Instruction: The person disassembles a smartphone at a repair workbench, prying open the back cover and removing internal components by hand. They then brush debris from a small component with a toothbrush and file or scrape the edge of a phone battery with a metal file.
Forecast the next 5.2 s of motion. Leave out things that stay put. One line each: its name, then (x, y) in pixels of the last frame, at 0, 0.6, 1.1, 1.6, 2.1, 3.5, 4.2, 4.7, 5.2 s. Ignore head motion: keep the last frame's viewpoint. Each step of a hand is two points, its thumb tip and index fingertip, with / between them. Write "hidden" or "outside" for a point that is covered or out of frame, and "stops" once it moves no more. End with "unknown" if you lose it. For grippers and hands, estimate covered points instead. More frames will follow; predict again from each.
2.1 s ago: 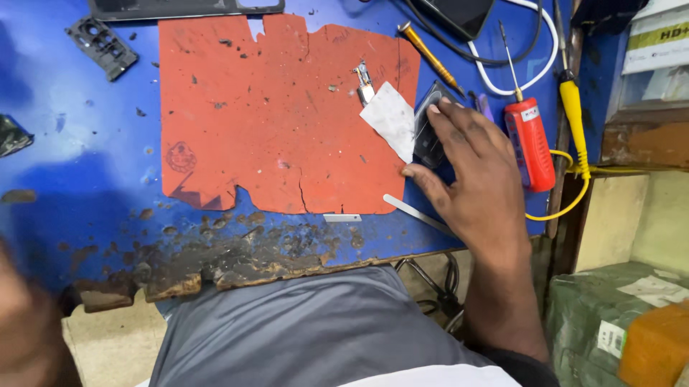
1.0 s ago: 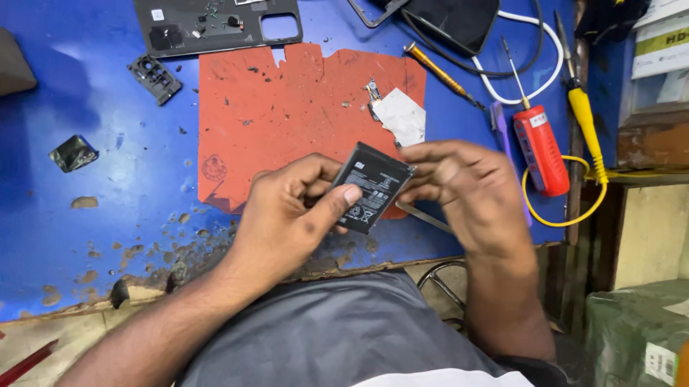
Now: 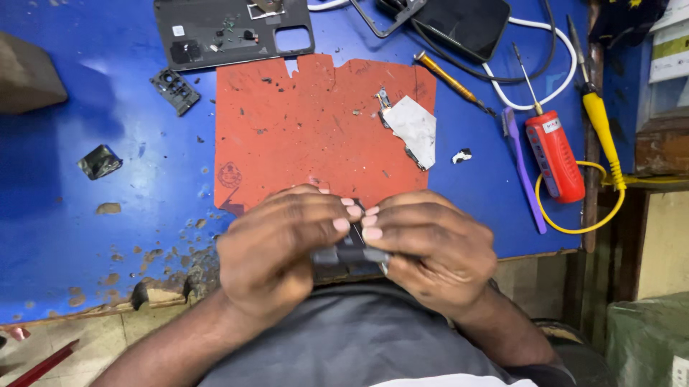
black Mi phone battery: (351, 245) (368, 255) (382, 263) (342, 221) (297, 200) (341, 226) (343, 231) (345, 233) (347, 236)
silver metal tweezers: (441, 225) (441, 225) (441, 225) (441, 225) (441, 225) (431, 207) (419, 217) (411, 220) (410, 222)
left hand: (333, 234)/(342, 222) (344, 379)/(374, 359) (365, 269)/(378, 252) (337, 213)/(343, 195) (290, 195)/(290, 178) (342, 217)/(348, 201) (345, 223)/(351, 208) (350, 229)/(358, 214) (352, 232)/(359, 216)
right hand: (375, 250)/(378, 231) outside/(465, 374) (411, 260)/(417, 233) (413, 201)/(413, 185) (455, 184)/(458, 168) (410, 210)/(433, 200) (402, 222)/(413, 215) (395, 226)/(405, 219) (398, 231)/(408, 218)

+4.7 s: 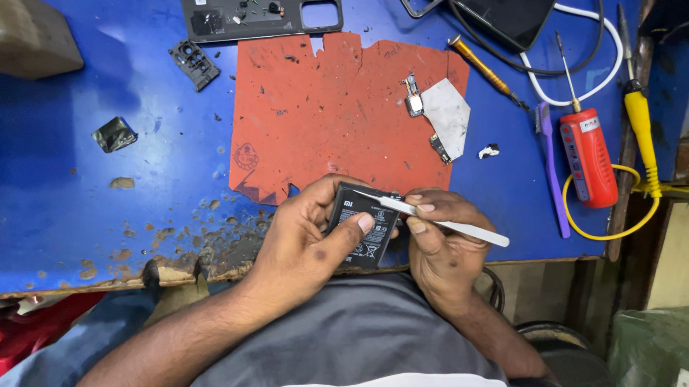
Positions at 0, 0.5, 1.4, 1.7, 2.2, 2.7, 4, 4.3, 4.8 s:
black Mi phone battery: (363, 225) (365, 228) (350, 214) (343, 220) (329, 218) (289, 198) (319, 188) stops
silver metal tweezers: (433, 216) (432, 218) (471, 205) (465, 213) (463, 218) (509, 194) hidden hidden (487, 214)
purple toothbrush: (552, 172) (552, 172) (552, 172) (552, 172) (552, 172) (552, 172) (440, 168) (430, 172) (411, 176)
left hand: (369, 221)/(377, 205) (370, 224)/(378, 208) (357, 206)/(356, 187) (359, 197)/(353, 194) (361, 198)/(354, 200) (321, 186)/(322, 169) (352, 168)/(358, 163) (350, 166)/(357, 161) (352, 174)/(359, 166)
right hand: (414, 220)/(426, 214) (418, 226)/(429, 213) (461, 211)/(483, 193) (433, 216)/(471, 201) (436, 221)/(473, 208) (491, 212)/(488, 177) (411, 166)/(413, 160) (410, 173)/(408, 163) (385, 177)/(389, 174)

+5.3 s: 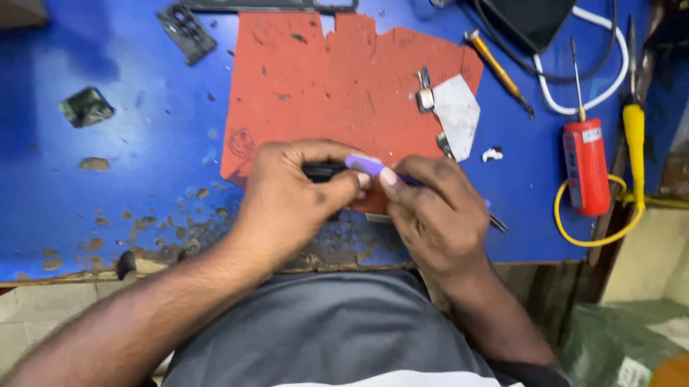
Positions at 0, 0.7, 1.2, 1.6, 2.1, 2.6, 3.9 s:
black Mi phone battery: (324, 187) (324, 186) (323, 187) (320, 188) (322, 186) (321, 187) (334, 150)
purple toothbrush: (418, 183) (419, 183) (414, 182) (435, 179) (456, 176) (433, 171) (519, 158)
left hand: (360, 173)/(367, 164) (358, 173)/(365, 162) (357, 174)/(365, 164) (357, 173)/(364, 163) (356, 168)/(362, 159) (358, 169)/(363, 161) (337, 203)/(356, 177)
right hand: (394, 181)/(400, 181) (390, 181)/(400, 184) (388, 179)/(399, 183) (410, 185)/(415, 177) (435, 170)/(445, 178) (416, 174)/(416, 167) (392, 235)/(396, 220)

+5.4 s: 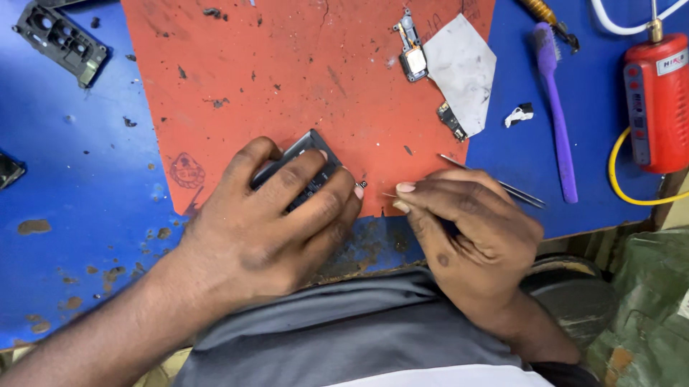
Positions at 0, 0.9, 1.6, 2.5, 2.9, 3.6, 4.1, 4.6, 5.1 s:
small flat metal blade: (396, 196) (382, 190) (382, 190) (382, 190) (383, 190) (382, 188) (382, 188) (382, 188) (389, 191)
right hand: (409, 201)/(412, 189) (391, 195)/(397, 186) (387, 195)/(394, 188) (389, 197)/(397, 187) (388, 196)/(395, 187) (387, 196)/(395, 185) (388, 195)/(396, 184) (385, 194)/(395, 187) (394, 197)/(400, 188)

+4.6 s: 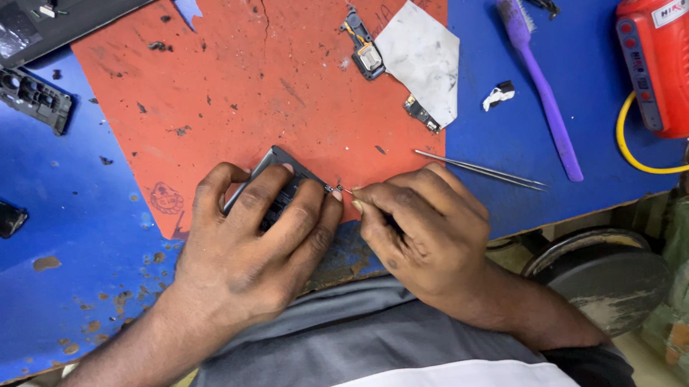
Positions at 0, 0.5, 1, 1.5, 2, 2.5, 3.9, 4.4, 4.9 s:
purple toothbrush: (544, 89) (544, 89) (544, 89) (544, 89) (544, 89) (544, 89) (554, 90) (413, 229) (426, 237)
small flat metal blade: (353, 193) (361, 196) (354, 192) (353, 190) (352, 190) (352, 190) (410, 201) stops
left hand: (315, 233)/(333, 197) (311, 233)/(331, 196) (318, 234)/(331, 191) (317, 236)/(330, 192) (318, 235)/(331, 191) (317, 236)/(330, 192) (301, 239)/(323, 202) (306, 241)/(322, 202) (301, 245)/(321, 206)
right hand: (363, 197)/(369, 190) (372, 199)/(374, 191) (365, 199)/(370, 189) (364, 197)/(367, 188) (364, 195)/(368, 189) (364, 196)/(369, 190) (556, 120)/(558, 80) (400, 251)/(381, 210) (412, 252)/(399, 213)

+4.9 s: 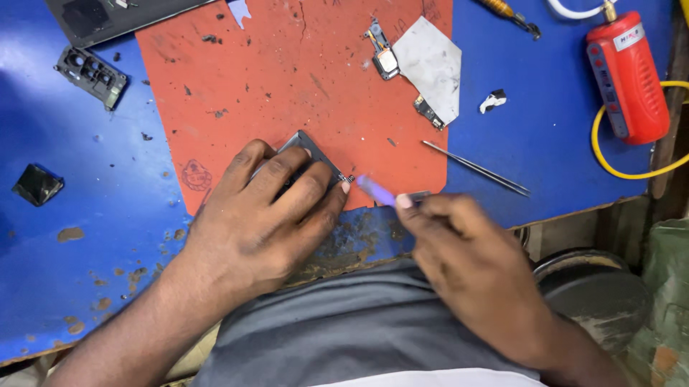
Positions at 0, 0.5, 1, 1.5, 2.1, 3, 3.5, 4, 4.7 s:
black Mi phone battery: (297, 175) (297, 182) (290, 193) (315, 192) (316, 197) stops
silver metal tweezers: (477, 169) (477, 169) (485, 154) (496, 135) (481, 150) (454, 162) (452, 164) (446, 162) (442, 160)
purple toothbrush: (431, 220) (522, 130) stops
left hand: (318, 222)/(339, 185) (318, 209)/(293, 138) (312, 196)/(295, 156) (330, 187)/(327, 155) (332, 194)/(331, 160) (335, 196)/(332, 168) stops
right hand: (417, 237)/(407, 198) (515, 125)/(522, 115) (519, 152)/(529, 149) (468, 162)/(472, 144) (419, 163)/(453, 142) (402, 171)/(423, 156) (404, 174)/(425, 156) (400, 176)/(420, 156) (402, 173)/(419, 155)

